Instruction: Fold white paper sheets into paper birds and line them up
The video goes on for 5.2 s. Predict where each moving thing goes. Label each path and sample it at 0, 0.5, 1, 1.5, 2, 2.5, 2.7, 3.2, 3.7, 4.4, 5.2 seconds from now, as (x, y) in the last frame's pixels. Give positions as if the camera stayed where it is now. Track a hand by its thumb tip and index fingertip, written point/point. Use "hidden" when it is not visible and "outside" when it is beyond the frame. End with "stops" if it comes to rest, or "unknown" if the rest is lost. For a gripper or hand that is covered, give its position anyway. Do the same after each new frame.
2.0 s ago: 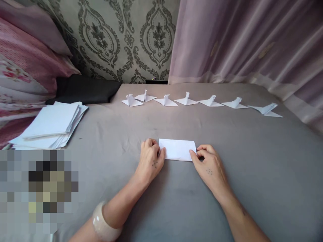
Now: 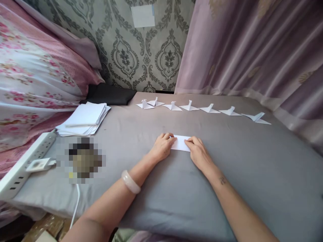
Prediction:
folded white paper sheet: (181, 143) (181, 143) (181, 144) (181, 144) (181, 142) (180, 141) (181, 132) (181, 134) (170, 134) (170, 135) (168, 136)
left hand: (172, 143)/(177, 140) (167, 146)/(174, 141) (165, 146)/(173, 142) (165, 146)/(172, 146) (168, 139)/(167, 134) (178, 139)/(176, 138) (178, 141)/(183, 142) (169, 140)/(179, 138) (171, 146)/(175, 143) (167, 147)/(174, 149) (176, 146)/(178, 149)
right hand: (191, 146)/(183, 144) (173, 158)/(171, 146) (174, 160)/(172, 148) (191, 161)/(190, 152) (196, 146)/(193, 146) (192, 146)/(191, 134) (193, 145)/(191, 133) (195, 143)/(189, 140) (190, 149)/(184, 141) (195, 150)/(187, 141) (192, 153)/(183, 151)

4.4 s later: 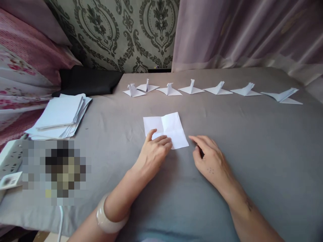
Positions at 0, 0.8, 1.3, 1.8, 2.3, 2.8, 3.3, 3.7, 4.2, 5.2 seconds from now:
left hand: (162, 148)/(171, 149) (174, 146)/(177, 148) (174, 144)/(177, 148) (175, 143)/(176, 148) (174, 143)/(176, 148) (174, 143)/(176, 148) (176, 143)/(176, 148) (174, 143)/(176, 149) (175, 144)/(175, 150) (158, 134)/(161, 134)
right hand: (198, 148)/(188, 137) (195, 152)/(184, 149) (186, 147)/(185, 150) (186, 147)/(186, 149) (189, 147)/(187, 146) (186, 145)/(186, 147) (191, 144)/(188, 143) (191, 151)/(181, 147) (187, 155)/(178, 149) (179, 156)/(176, 151)

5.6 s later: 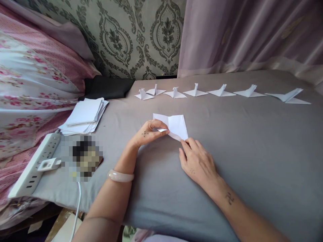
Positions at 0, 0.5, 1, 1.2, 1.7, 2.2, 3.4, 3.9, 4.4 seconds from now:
left hand: (169, 133)/(168, 133) (167, 128)/(166, 131) (158, 129)/(162, 129) (159, 128)/(163, 128) (169, 125)/(166, 131) (186, 128)/(184, 132) (174, 137)/(168, 139) (161, 137)/(160, 135) (172, 131)/(176, 134)
right hand: (182, 149)/(181, 144) (178, 149)/(180, 140) (178, 149)/(177, 139) (178, 149)/(177, 139) (177, 149)/(176, 139) (176, 150)/(176, 139) (175, 150)/(174, 140) (173, 152)/(173, 139) (172, 151)/(173, 138)

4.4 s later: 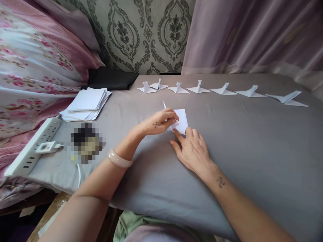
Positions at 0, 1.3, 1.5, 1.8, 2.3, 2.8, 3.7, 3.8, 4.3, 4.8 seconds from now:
folded white paper sheet: (178, 121) (179, 121) (179, 122) (179, 122) (178, 122) (178, 122) (196, 129) (200, 128) stops
left hand: (175, 121)/(178, 124) (175, 130)/(175, 129) (176, 130)/(175, 129) (175, 130)/(175, 130) (178, 131)/(175, 131) (175, 125)/(173, 129) (169, 132)/(178, 128) (174, 136)/(179, 135) (179, 138)/(180, 138) (178, 136)/(179, 136)
right hand: (173, 141)/(175, 130) (183, 139)/(179, 135) (189, 138)/(185, 136) (191, 127)/(190, 123) (187, 125)/(186, 123) (189, 124)/(188, 116) (203, 141)/(194, 145) (206, 144)/(198, 148) (191, 144)/(193, 144) (189, 136)/(194, 146)

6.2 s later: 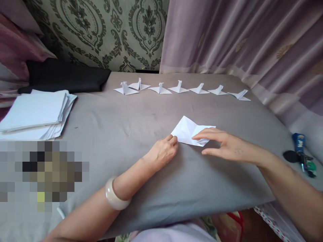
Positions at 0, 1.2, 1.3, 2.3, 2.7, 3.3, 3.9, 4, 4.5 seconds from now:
folded white paper sheet: (191, 132) (186, 129) (187, 130) (184, 130) (188, 130) (185, 130) stops
left hand: (173, 149)/(175, 148) (177, 148)/(183, 142) (177, 148)/(184, 142) (173, 146)/(185, 143) (173, 147)/(185, 143) (173, 146)/(186, 143) (172, 139)/(180, 136) (169, 138)/(179, 129) (175, 135)/(176, 130)
right hand: (202, 148)/(192, 139) (194, 138)/(191, 142) (196, 138)/(192, 142) (188, 129)/(184, 128) (211, 148)/(205, 144) (194, 153)/(186, 141) (189, 154)/(184, 141) (188, 153)/(184, 140) (184, 154)/(183, 140)

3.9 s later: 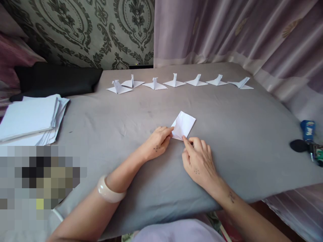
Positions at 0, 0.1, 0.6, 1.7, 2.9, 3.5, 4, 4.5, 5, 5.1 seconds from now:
left hand: (168, 137)/(177, 133) (165, 136)/(175, 126) (171, 132)/(173, 127) (166, 131)/(169, 125) (170, 146)/(169, 146) (164, 145)/(166, 146) (164, 140)/(169, 132) (159, 138)/(169, 134) (159, 143)/(173, 124) (157, 140)/(169, 120)
right hand: (188, 151)/(182, 137) (186, 151)/(182, 137) (182, 151)/(181, 137) (178, 152)/(176, 138) (174, 151)/(172, 138) (186, 150)/(184, 140) (184, 147)/(176, 137) (191, 147)/(187, 136) (184, 131)/(182, 132) (184, 129)/(183, 132)

